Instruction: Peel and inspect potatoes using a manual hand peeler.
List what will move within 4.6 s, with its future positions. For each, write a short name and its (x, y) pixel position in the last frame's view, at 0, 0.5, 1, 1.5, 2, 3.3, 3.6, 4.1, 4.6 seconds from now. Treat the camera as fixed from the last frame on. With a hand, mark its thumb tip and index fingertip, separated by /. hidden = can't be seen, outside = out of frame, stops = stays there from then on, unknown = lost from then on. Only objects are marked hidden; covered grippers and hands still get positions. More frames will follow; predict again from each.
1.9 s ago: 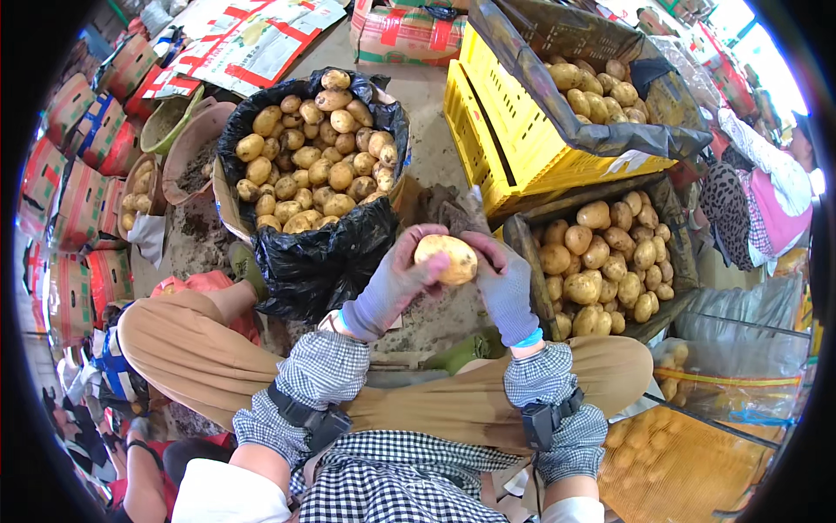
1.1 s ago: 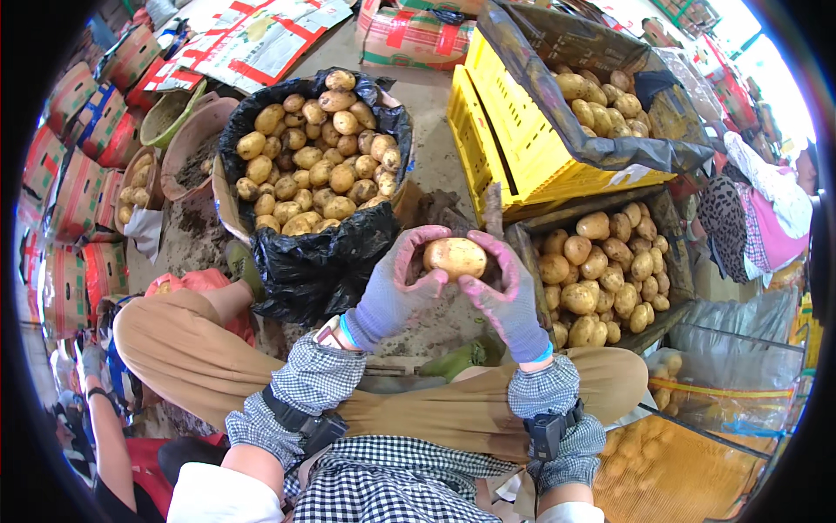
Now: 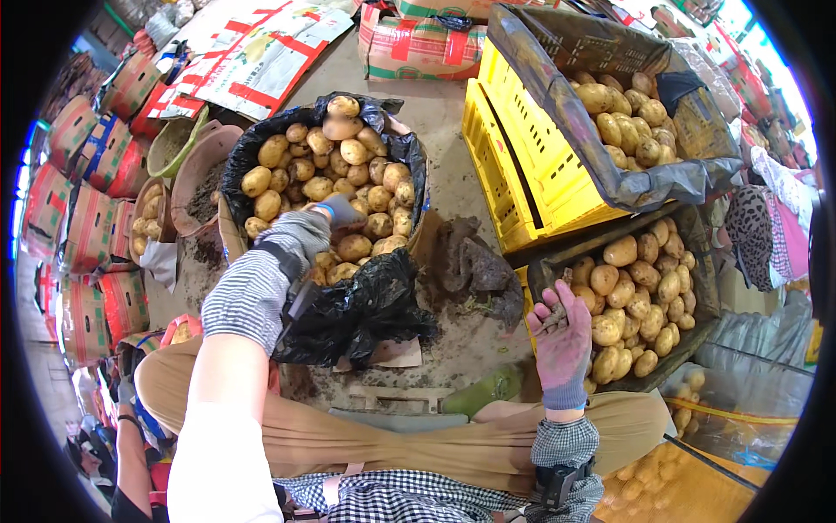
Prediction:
muddy hand peeler blade: (554, 316) (518, 293) (530, 278) (501, 301) (453, 326) (513, 331) (576, 342) (564, 321) (531, 325)
round yellow potato: hidden (435, 266) (481, 318) (468, 316) (465, 300) (552, 306) hidden hidden hidden
round blemished potato: hidden hidden hidden hidden hidden hidden hidden (347, 157) (471, 249)
left hand: (364, 223)/(355, 198) (410, 239)/(456, 248) (466, 280)/(502, 326) (453, 287)/(474, 304) (440, 280)/(471, 299) (496, 356)/(500, 307) (375, 199)/(366, 179) (365, 150)/(364, 153) (456, 283)/(465, 228)
right hand: (585, 303)/(562, 285) (522, 330)/(544, 282) (505, 338)/(513, 290) (518, 336)/(520, 295) (483, 345)/(476, 315) (590, 318)/(564, 294) (629, 315)/(615, 292) (599, 307)/(577, 292) (553, 316)/(530, 297)

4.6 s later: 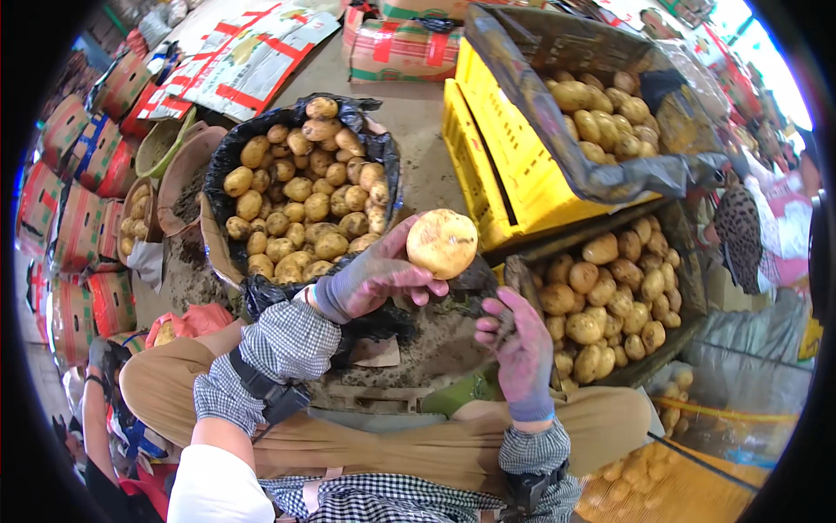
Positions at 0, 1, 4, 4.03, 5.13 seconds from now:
muddy hand peeler blade: (504, 320) (490, 275) (412, 326) (413, 327) (446, 358)
round blemished potato: (441, 243) (467, 308) (419, 321) (420, 322) (458, 316)
left hand: (425, 276)/(437, 223) (468, 333)/(468, 273) (398, 291)/(437, 313) (401, 293)/(445, 314) (412, 322)/(428, 288)
right hand: (526, 311)/(504, 292) (498, 321)/(486, 288) (439, 353)/(427, 322) (436, 354)/(424, 324) (468, 323)/(450, 295)

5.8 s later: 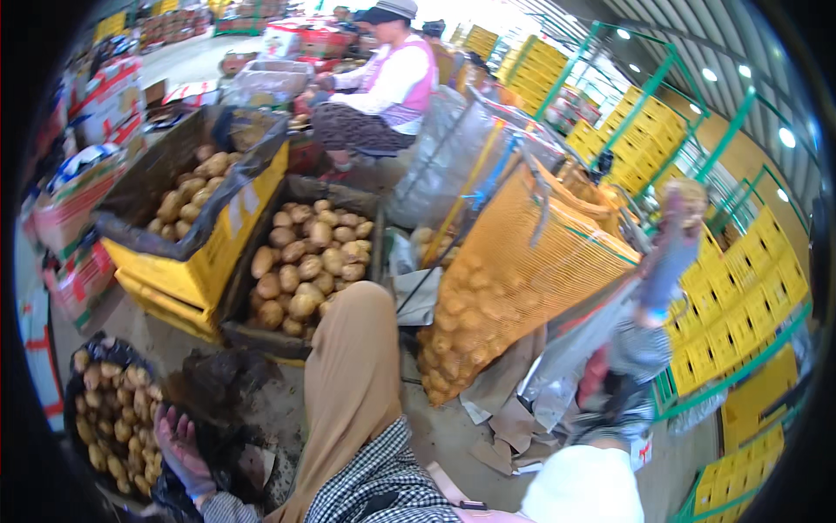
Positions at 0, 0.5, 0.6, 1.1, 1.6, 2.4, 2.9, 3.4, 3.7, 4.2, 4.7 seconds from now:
muddy hand peeler blade: hidden hidden hidden hidden (231, 448) (206, 415) (188, 386) (197, 434) (181, 375) (171, 366) (216, 338)
black-lined cardboard box of potatoes: (120, 421) (120, 421) (120, 421) (127, 430) (158, 441) (172, 445) stops
large oval yellow potato: (99, 458) (99, 458) (99, 458) (99, 458) (99, 458) (123, 449) (148, 438) (173, 422) (171, 422) (176, 404) (178, 400)
left hand: (158, 424)/(158, 406) (200, 414)/(196, 402) (191, 427)/(176, 418) (185, 449)/(183, 447) (252, 474)/(245, 471) (144, 462)/(144, 464) (159, 444)/(150, 416) (174, 437)/(176, 411) (166, 435)/(169, 408) (212, 419)/(170, 403) (196, 418)/(176, 402)
right hand: (679, 196)/(677, 197) (472, 170)/(464, 134) (277, 246)/(263, 228) (192, 427)/(174, 424) (258, 448)/(246, 448) (219, 402)/(207, 400) (203, 392)/(185, 373) (219, 431)/(196, 424) (204, 383)/(189, 372) (212, 407)/(180, 382) (217, 403)/(188, 386)

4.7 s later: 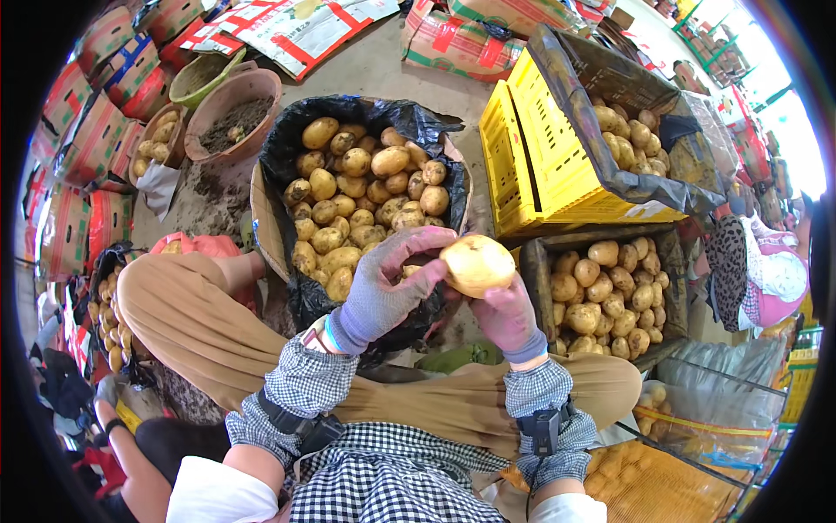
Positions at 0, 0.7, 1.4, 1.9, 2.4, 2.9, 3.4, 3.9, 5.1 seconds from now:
muddy hand peeler blade: (537, 254) (576, 289) (512, 277) (531, 232) (521, 230) (521, 229) (514, 229) (561, 338) (530, 280)
large oval yellow potato: hidden hidden (381, 190) (470, 258) (465, 254) (468, 257) (466, 259) (600, 306) hidden
oblong tan potato: (389, 161) (389, 161) (389, 161) (389, 161) (389, 161) (389, 161) (389, 161) (389, 161) (519, 241)
left hand: (446, 278)/(446, 236) (331, 179)/(320, 170) (383, 208)/(381, 174) (450, 244)/(459, 225) (453, 261)/(454, 221) (435, 235)/(449, 222) (473, 288)/(460, 225) (401, 223)/(392, 194) (450, 236)/(471, 176)
right hand: (481, 301)/(468, 240) (625, 290)/(604, 270) (533, 265)/(519, 250) (463, 293)/(505, 238) (468, 294)/(498, 232) (469, 296)/(497, 233) (469, 296)/(492, 236) (610, 316)/(601, 310) (569, 259)/(563, 248)

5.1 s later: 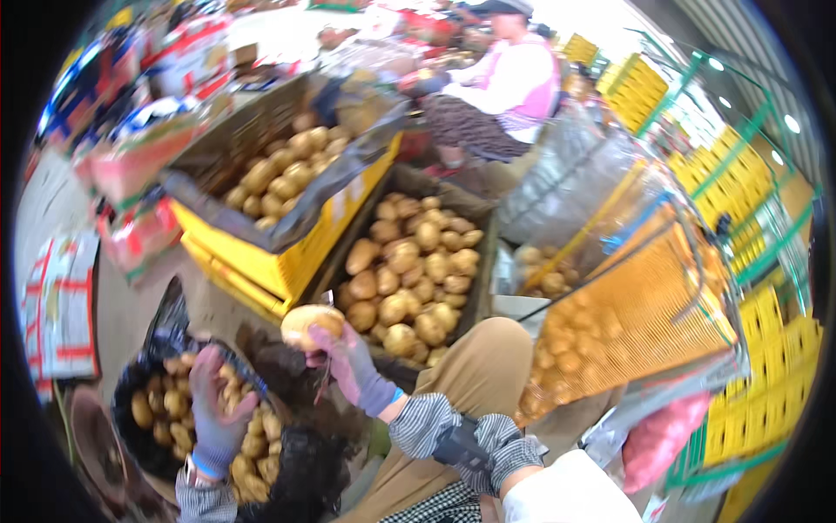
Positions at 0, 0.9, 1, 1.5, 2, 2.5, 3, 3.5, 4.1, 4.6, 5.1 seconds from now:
muddy hand peeler blade: (324, 366) (317, 312) (317, 306) (315, 274) (287, 337) (290, 331) (299, 330) (342, 338) (315, 320) (279, 360) (284, 369)
large oval yellow potato: (146, 399) (146, 399) (146, 399) (148, 390) (196, 394) (278, 380) (254, 398) (364, 306) hidden hidden hidden
mud-spotted yellow potato: hidden (179, 398) (179, 398) (179, 398) (179, 398) (179, 398) (179, 398) (179, 398) (215, 402) (258, 378) (277, 367)
left hand: (255, 399)/(220, 353) (261, 406)/(240, 383) (242, 400)/(223, 382) (159, 400)/(143, 391) (228, 405)/(186, 373) (303, 406)/(258, 363) (253, 408)/(258, 374) (275, 384)/(251, 359) (209, 394)/(214, 397) (237, 375)/(264, 356) (250, 363)/(279, 343)

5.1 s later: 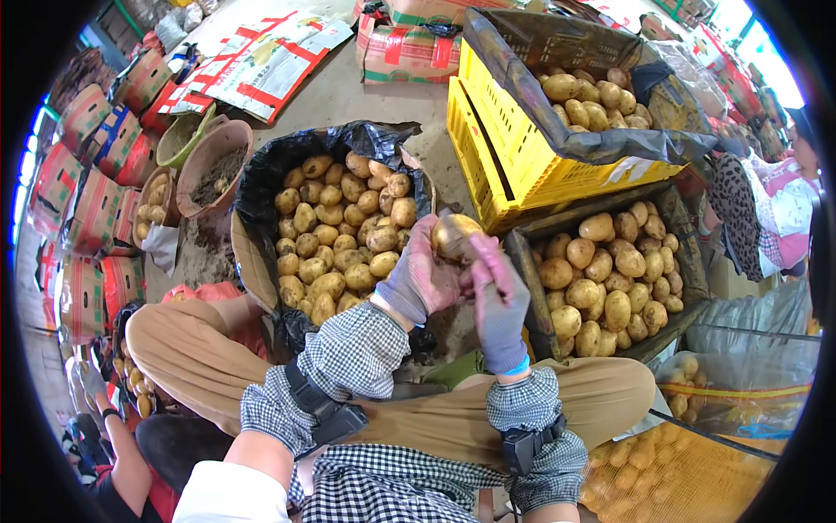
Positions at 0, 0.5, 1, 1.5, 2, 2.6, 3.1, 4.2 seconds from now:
muddy hand peeler blade: (464, 245) (493, 224) (526, 217) (519, 215) (497, 268) (486, 292) (499, 218) hidden
mud-spotted yellow potato: (456, 238) (456, 225) (453, 221) (463, 236) (538, 232) (502, 249) (484, 253) (531, 268)
left hand: (433, 213)/(473, 221) (428, 206)/(471, 210) (430, 205)/(463, 210) (434, 208)/(481, 224) (474, 250)/(472, 216) (464, 240)/(470, 218) (474, 281)/(467, 210) (499, 311)/(496, 241)
right hand: (480, 265)/(477, 239) (498, 255)/(501, 229) (521, 254)/(519, 230) (513, 247)/(510, 227) (546, 245)/(531, 229) (539, 262)/(500, 238) (474, 270)/(495, 238) (501, 283)/(498, 266)

